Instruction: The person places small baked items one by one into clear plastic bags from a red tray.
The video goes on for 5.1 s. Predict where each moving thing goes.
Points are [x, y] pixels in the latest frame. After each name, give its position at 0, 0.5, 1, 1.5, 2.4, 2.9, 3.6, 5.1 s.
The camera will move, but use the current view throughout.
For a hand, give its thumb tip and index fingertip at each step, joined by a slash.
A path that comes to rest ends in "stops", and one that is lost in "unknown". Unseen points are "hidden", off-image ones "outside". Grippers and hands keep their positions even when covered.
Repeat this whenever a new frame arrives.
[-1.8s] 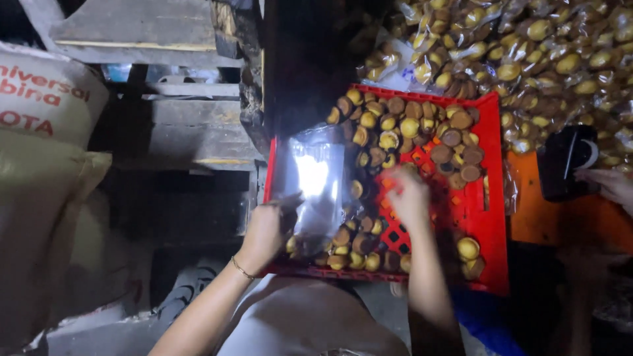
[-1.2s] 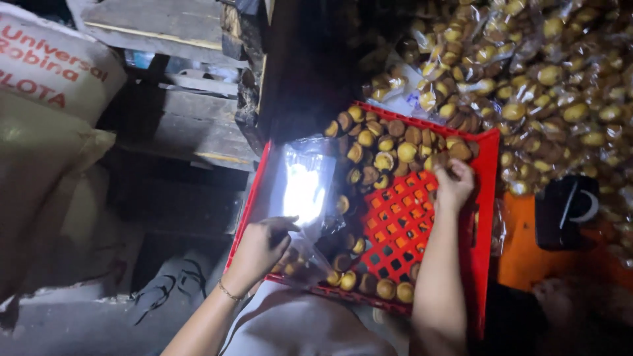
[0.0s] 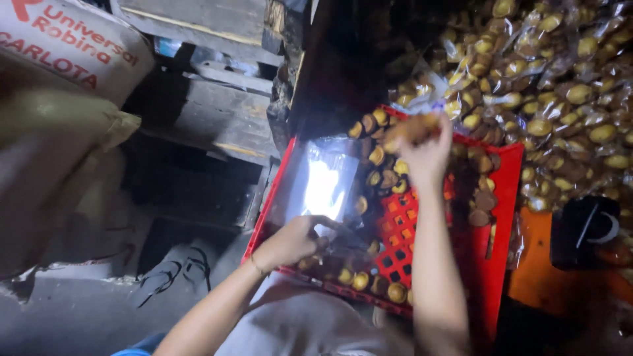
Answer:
clear plastic bag: [341, 245] [318, 267] [332, 262] [351, 266] [367, 267] [374, 280] [525, 247] hidden
handful of small baked cakes: [411, 132] [377, 184] [325, 264] [343, 266] [357, 266] [446, 256] [521, 248] hidden
left hand: [329, 242]/[339, 227] [305, 282]/[333, 257] [311, 271]/[340, 243] [331, 279]/[345, 254] [343, 282]/[366, 248] [370, 289]/[392, 256] [311, 222]/[309, 213] [313, 202]/[304, 211]
right hand: [392, 143]/[423, 113] [330, 278]/[331, 276] [403, 258]/[404, 238] [391, 259]/[395, 241] [398, 242]/[406, 221] [383, 275]/[382, 274] [529, 240]/[531, 244] [358, 223]/[363, 222]

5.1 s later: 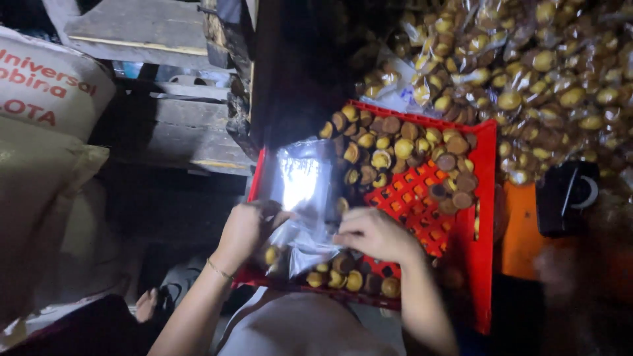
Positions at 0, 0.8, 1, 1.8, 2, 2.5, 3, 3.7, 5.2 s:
clear plastic bag: [302, 243] [320, 243] [328, 241] [311, 255] [309, 265] [291, 259] [329, 271] [329, 271] hidden
handful of small baked cakes: hidden [429, 122] [382, 143] [335, 141] [338, 142] [334, 233] [331, 245] [324, 269] hidden
left hand: [287, 213]/[280, 223] [294, 239]/[303, 233] [304, 243]/[312, 235] [283, 242]/[298, 243] [303, 232]/[315, 230] [325, 259]/[328, 239] [304, 285]/[334, 263] [315, 291]/[337, 247] [310, 250]/[310, 244]
right hand: [335, 228]/[340, 227] [414, 129]/[428, 111] [377, 152]/[390, 132] [344, 156]/[333, 129] [349, 157]/[332, 137] [330, 249]/[337, 220] [365, 258]/[363, 246] [349, 207]/[344, 200] [319, 253]/[326, 252]

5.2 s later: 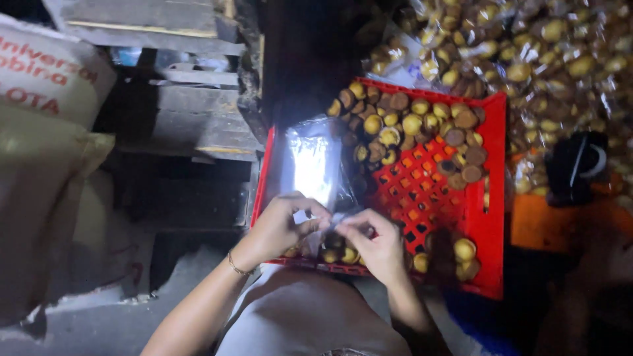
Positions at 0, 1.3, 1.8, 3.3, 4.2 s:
clear plastic bag: [324, 235] [320, 211] [323, 225] [331, 251] [380, 257]
left hand: [332, 223]/[332, 217] [292, 192]/[310, 191] [290, 210]/[304, 206] [302, 236]/[327, 233] [383, 281]/[390, 256]
right hand: [339, 228]/[346, 227] [436, 220]/[453, 225] [404, 257]/[432, 224] [388, 219]/[410, 197] [354, 251]/[347, 234]

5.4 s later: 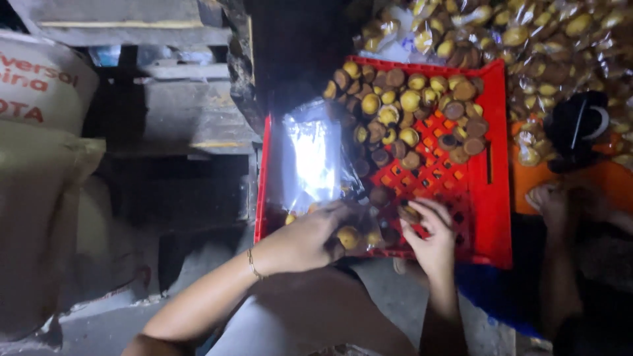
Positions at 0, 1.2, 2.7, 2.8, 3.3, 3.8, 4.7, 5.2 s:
clear plastic bag: hidden hidden [325, 218] [328, 217] [361, 227] [377, 236] [363, 242] [344, 245]
handful of small baked cakes: hidden hidden [369, 161] [392, 153] [382, 195] [373, 239] [360, 243] [338, 245]
left hand: [344, 250]/[358, 219] [348, 192]/[332, 200] [307, 212]/[308, 207] [313, 210]/[318, 206] [376, 224]/[377, 201] [358, 257]/[367, 214] [341, 260]/[359, 214] [328, 258]/[355, 219]
right hand: [402, 230]/[409, 207] [453, 159]/[458, 134] [362, 169]/[376, 151] [379, 161]/[405, 145] [378, 209]/[396, 179] [381, 213]/[380, 203] [399, 214]/[400, 207] [377, 254]/[385, 235]

